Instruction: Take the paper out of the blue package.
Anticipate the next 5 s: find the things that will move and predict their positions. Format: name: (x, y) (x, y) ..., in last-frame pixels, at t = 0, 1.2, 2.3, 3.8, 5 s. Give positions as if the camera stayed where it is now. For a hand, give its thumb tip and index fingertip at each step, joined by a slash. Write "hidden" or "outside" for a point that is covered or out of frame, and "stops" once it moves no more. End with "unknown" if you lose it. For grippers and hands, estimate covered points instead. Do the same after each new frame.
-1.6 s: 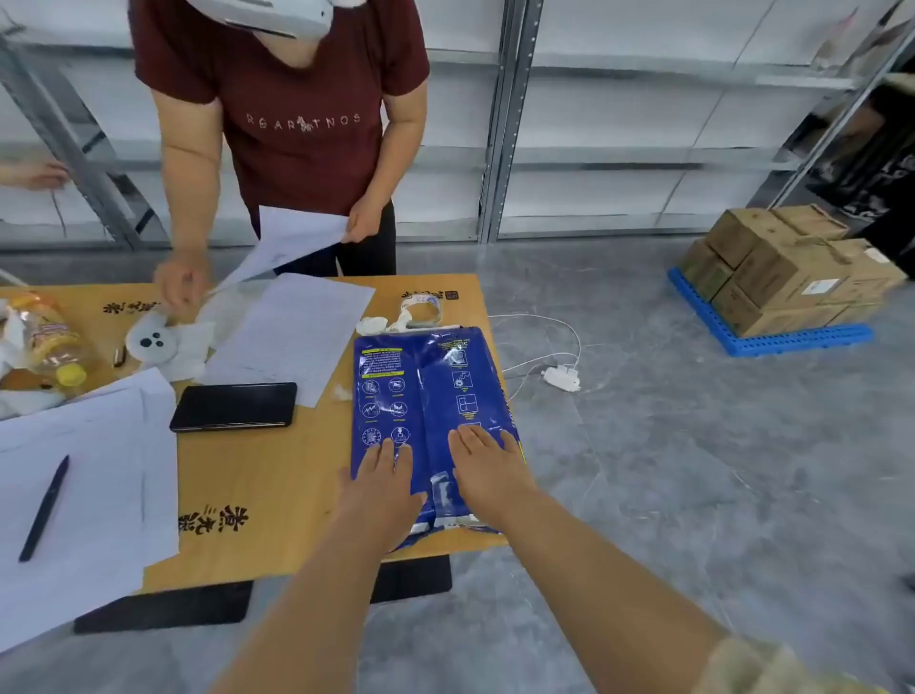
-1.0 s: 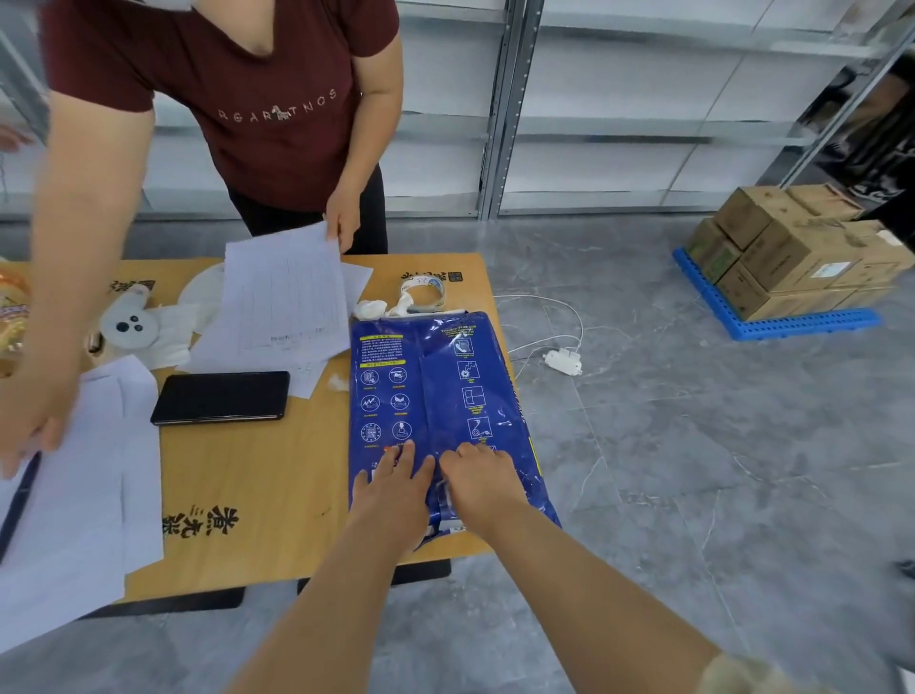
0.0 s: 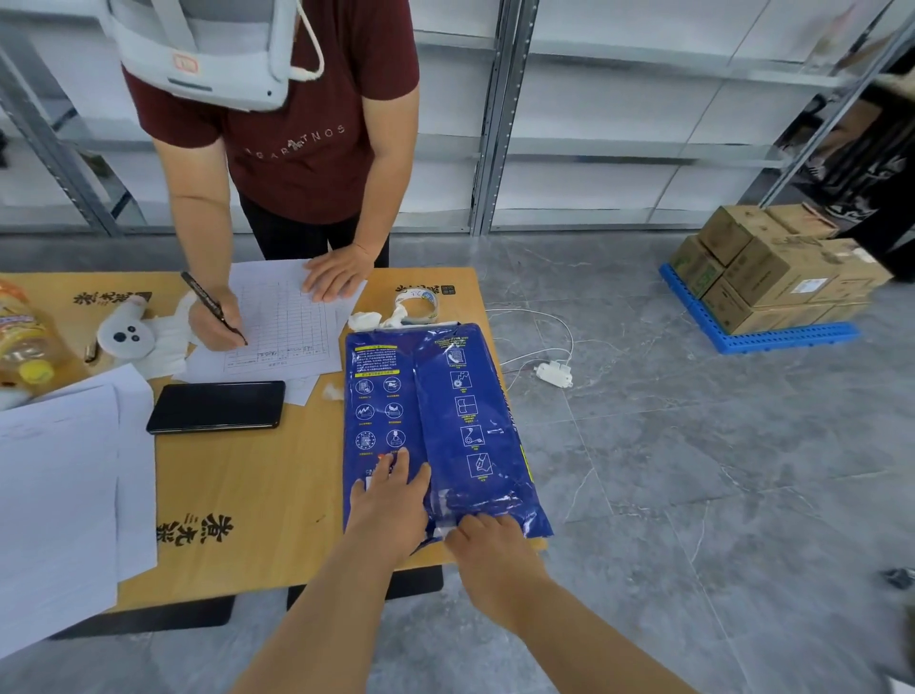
blue paper package: (433, 429) (426, 433) (422, 404) stops
left hand: (421, 501)/(425, 456) (434, 541)/(436, 464) (345, 577)/(355, 496) (362, 518)/(367, 459) (365, 514)/(366, 457)
right hand: (473, 559)/(455, 528) (507, 473)/(511, 440) (537, 485)/(532, 486) (533, 476)/(523, 468) (514, 472)/(509, 478)

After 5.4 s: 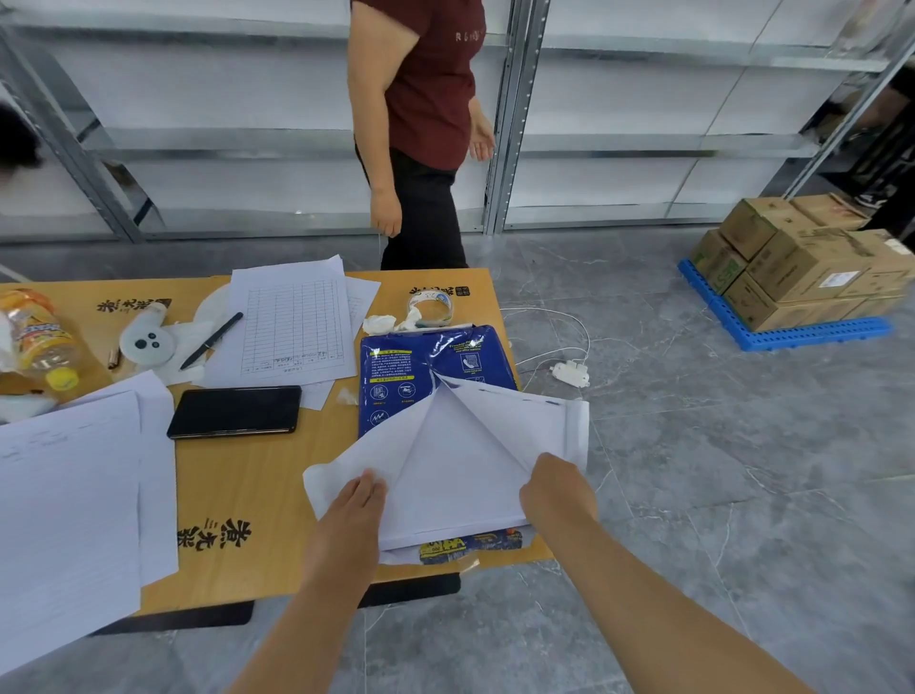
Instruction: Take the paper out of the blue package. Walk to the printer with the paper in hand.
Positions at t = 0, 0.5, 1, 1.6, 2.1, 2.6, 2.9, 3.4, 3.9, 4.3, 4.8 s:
blue paper package: (436, 406) (436, 405) (437, 384) (437, 384) (437, 384) (437, 384) (437, 384) (437, 384) (437, 384) hidden hidden
stack of blank white paper: (452, 479) (452, 479) (452, 472) (466, 497) (477, 533) outside outside outside hidden hidden hidden
left hand: (383, 523)/(382, 463) (379, 519)/(381, 461) (359, 493)/(356, 527) (383, 557)/(373, 550) (390, 594)/(394, 610) outside outside outside unknown
right hand: (545, 487)/(539, 480) (549, 477)/(535, 471) (532, 488)/(532, 467) (565, 547)/(558, 532) (595, 569)/(584, 562) outside outside outside outside unknown

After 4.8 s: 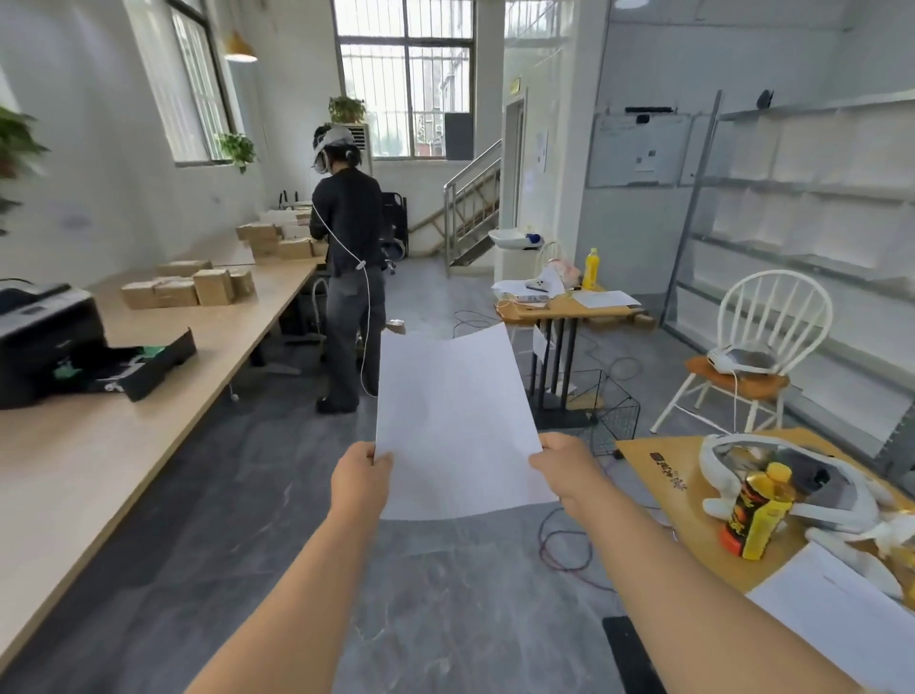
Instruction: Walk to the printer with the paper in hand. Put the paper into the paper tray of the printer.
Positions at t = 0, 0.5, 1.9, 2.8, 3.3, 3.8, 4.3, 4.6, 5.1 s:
stack of blank white paper: (455, 424) (375, 372) (309, 300) (248, 275) (210, 277) (167, 284) (148, 293) (146, 299) (144, 312)
left hand: (381, 455)/(384, 464) (313, 395)/(316, 400) (275, 319)/(279, 323) (223, 293)/(226, 297) (192, 295)/(196, 300) (150, 304)/(154, 307) (136, 313)/(144, 310) (142, 319)/(141, 322) (163, 337)/(158, 335)
right hand: (539, 466)/(523, 456) (443, 401)/(432, 398) (355, 309)/(345, 307) (284, 276)/(278, 276) (246, 275)/(243, 276) (206, 281)/(207, 277) (186, 291)/(187, 285) (179, 295)/(180, 290) (191, 311)/(186, 309)

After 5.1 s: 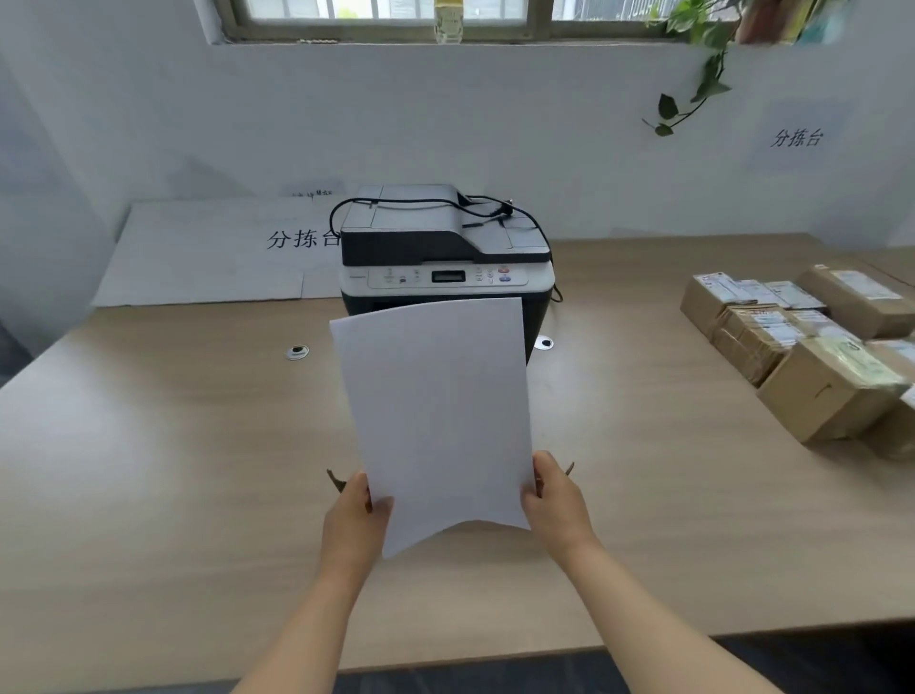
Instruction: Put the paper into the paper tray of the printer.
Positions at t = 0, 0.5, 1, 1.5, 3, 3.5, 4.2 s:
stack of blank white paper: (440, 418) (437, 445) (445, 477) (441, 487) (461, 412) (461, 414) (456, 402)
left hand: (383, 502)/(392, 484) (381, 525)/(393, 504) (388, 537)/(391, 521) (383, 546)/(386, 525) (401, 444)/(412, 442) (402, 446)/(414, 442) (400, 436)/(411, 433)
right hand: (532, 486)/(516, 480) (514, 509)/(504, 500) (510, 535)/(498, 521) (511, 540)/(497, 528) (537, 443)/(517, 441) (532, 454)/(511, 450) (523, 436)/(506, 429)

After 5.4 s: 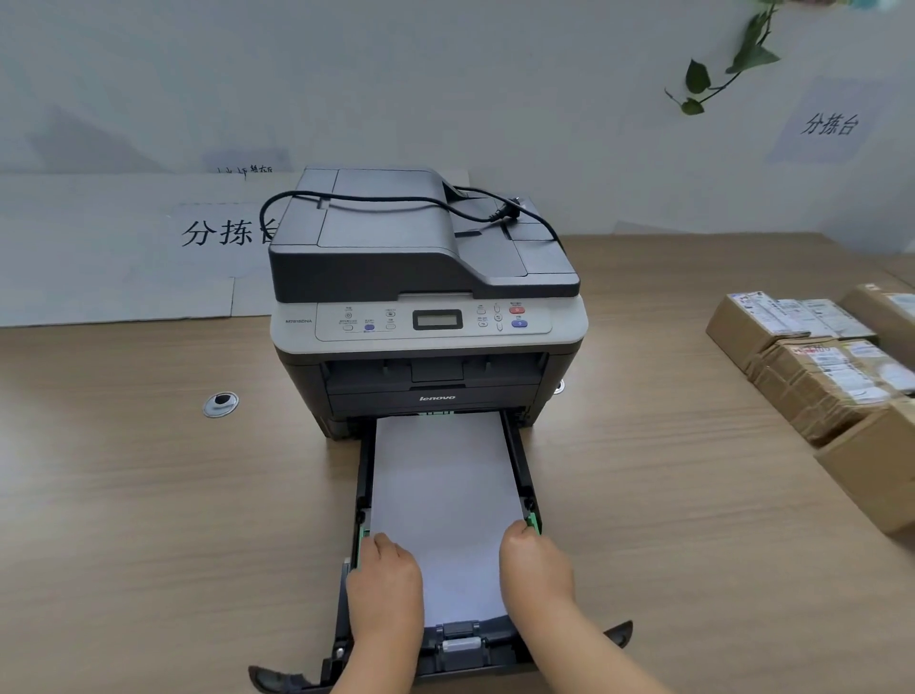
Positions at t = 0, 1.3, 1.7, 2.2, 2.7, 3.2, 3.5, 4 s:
black printer paper tray: (446, 551) (446, 551) (446, 551) (446, 551) (447, 547) (441, 509) (439, 488) (438, 466)
left hand: (376, 658)/(390, 614) (372, 576)/(360, 545) (373, 575)/(361, 540) (465, 600)/(429, 565) outside/(420, 658) (410, 624)/(409, 587) (398, 587)/(408, 567) (391, 537)/(404, 523)

